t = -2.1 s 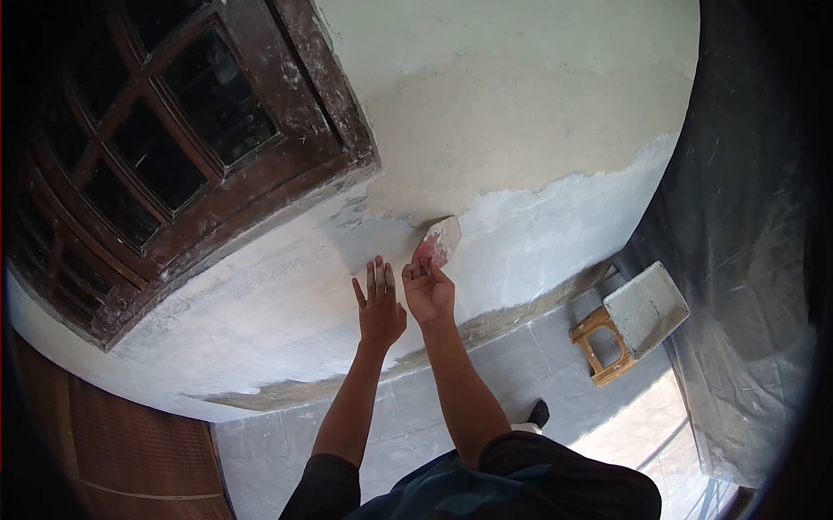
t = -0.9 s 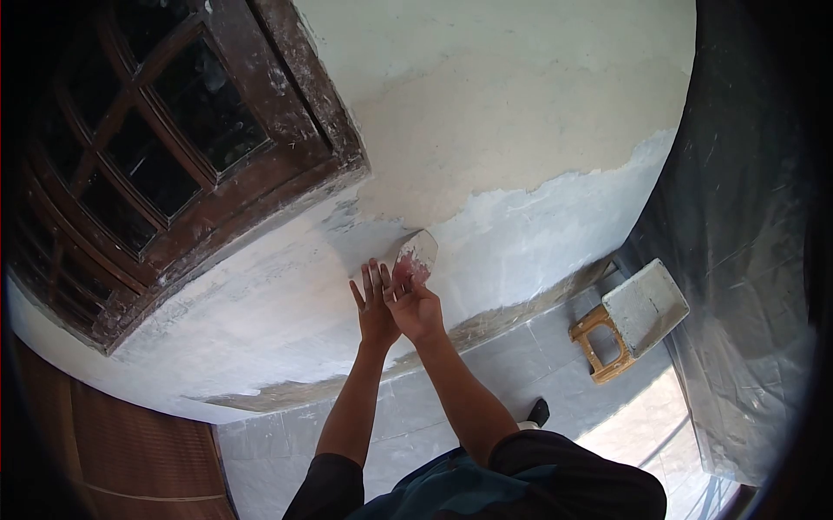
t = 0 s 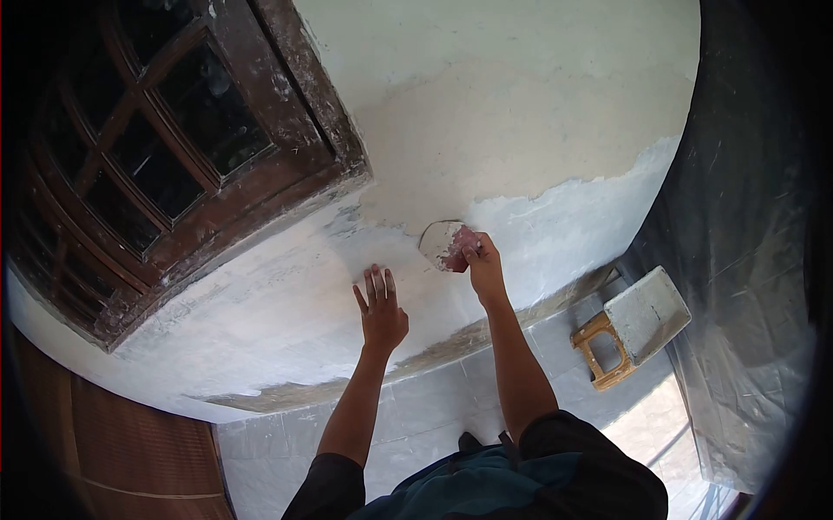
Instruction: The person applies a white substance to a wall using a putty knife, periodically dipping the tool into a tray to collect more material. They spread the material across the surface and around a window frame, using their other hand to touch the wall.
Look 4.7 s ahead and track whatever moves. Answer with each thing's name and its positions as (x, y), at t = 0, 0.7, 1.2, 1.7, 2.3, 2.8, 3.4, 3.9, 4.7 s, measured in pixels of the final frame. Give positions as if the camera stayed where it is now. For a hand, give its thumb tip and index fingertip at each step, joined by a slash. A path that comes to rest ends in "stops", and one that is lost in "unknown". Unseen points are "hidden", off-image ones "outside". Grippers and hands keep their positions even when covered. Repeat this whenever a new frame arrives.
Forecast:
red plaster-coated putty knife: (450, 246) (454, 250) (448, 251) (456, 259) (527, 274) (617, 302) (680, 320) (674, 314) (662, 323)
left hand: (399, 309)/(384, 271) (402, 307)/(387, 270) (400, 306)/(388, 269) (404, 309)/(389, 271) (484, 311)/(481, 273) (587, 314)/(595, 288) (634, 333)/(637, 312) (631, 344)/(634, 323) unknown
right hand: (464, 249)/(461, 238) (467, 251)/(464, 239) (466, 253)/(463, 244) (467, 263)/(467, 254) (540, 274)/(540, 270) (626, 301)/(624, 301) (685, 319)/(685, 322) (676, 315)/(677, 314) (664, 314)/(668, 321)

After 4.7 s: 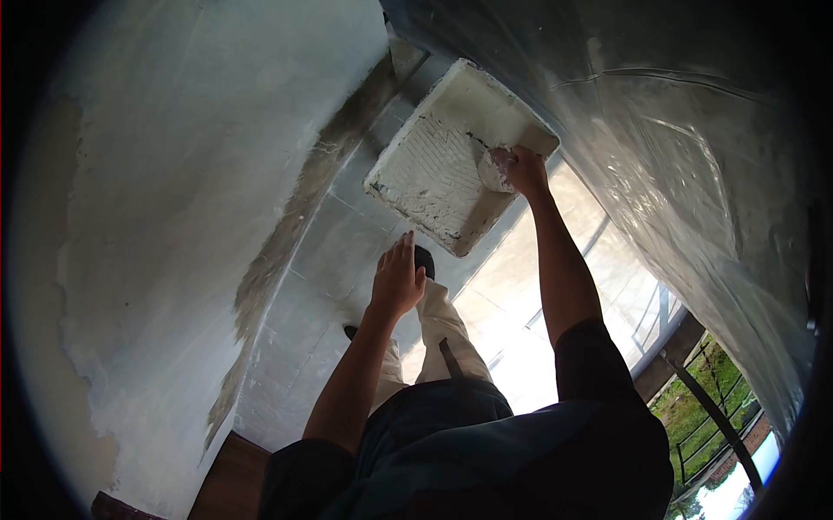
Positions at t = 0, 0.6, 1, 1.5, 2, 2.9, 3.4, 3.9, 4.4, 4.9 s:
red plaster-coated putty knife: (497, 168) (412, 197) (287, 261) (155, 406) (124, 428) (118, 407) (129, 393) (106, 455) (96, 452) (103, 454)
right hand: (497, 152)/(510, 159) (431, 189)/(429, 184) (300, 259)/(292, 241) (166, 414)/(156, 401) (144, 438)/(131, 430) (136, 411)/(121, 417) (148, 400)/(134, 403) (108, 453)/(99, 457) (95, 449)/(87, 455) (100, 452)/(89, 456)

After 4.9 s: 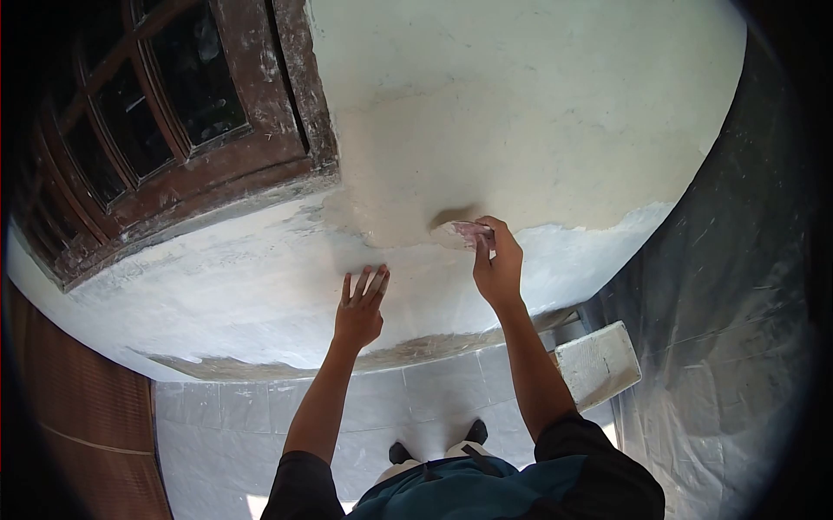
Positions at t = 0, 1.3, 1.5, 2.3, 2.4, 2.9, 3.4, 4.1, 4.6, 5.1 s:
red plaster-coated putty knife: (462, 234) (469, 232) (489, 229) (451, 235) (475, 229) (483, 236) (491, 232) (453, 233) (494, 238) (480, 237)
right hand: (486, 235)/(485, 218) (494, 231)/(495, 214) (505, 234)/(506, 216) (479, 240)/(483, 225) (493, 235)/(498, 222) (502, 238)/(507, 226) (502, 236)/(509, 224) (478, 240)/(483, 228) (508, 242)/(513, 233) (499, 242)/(503, 234)

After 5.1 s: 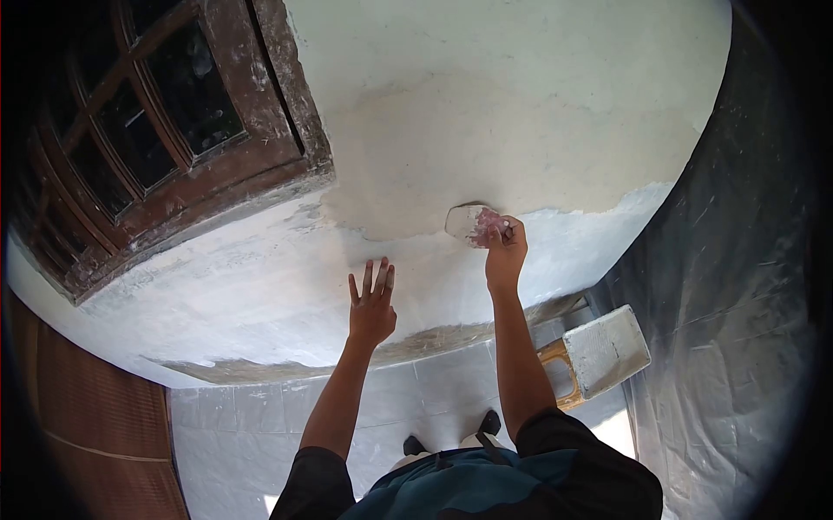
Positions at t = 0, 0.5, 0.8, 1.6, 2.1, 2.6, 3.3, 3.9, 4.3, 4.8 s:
red plaster-coated putty knife: (475, 225) (532, 288) (574, 304) (641, 362) (639, 361) (633, 357) (620, 366) (606, 340) (579, 310) (499, 273)
left hand: (386, 307)/(390, 267) (453, 331)/(469, 297) (509, 336)/(524, 307) (597, 361)/(605, 339) (600, 365)/(605, 347) (599, 371)/(604, 355) (582, 376)/(585, 358) (562, 352)/(564, 328) (524, 326)/(526, 297) (434, 309)/(436, 274)
right hand: (494, 229)/(498, 220) (546, 292)/(551, 285) (584, 307)/(588, 299) (647, 360)/(646, 363) (642, 354)/(639, 362) (636, 352)/(635, 358) (626, 358)/(626, 363) (615, 341)/(613, 336) (586, 315)/(584, 305) (510, 286)/(507, 275)

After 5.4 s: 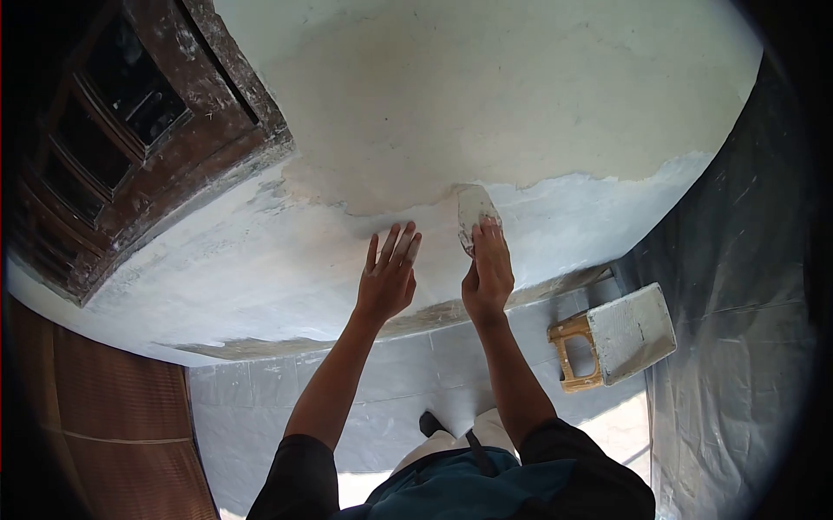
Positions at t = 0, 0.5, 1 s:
right hand: (481, 247)/(476, 224) (457, 237)/(452, 217) (460, 251)/(455, 233)

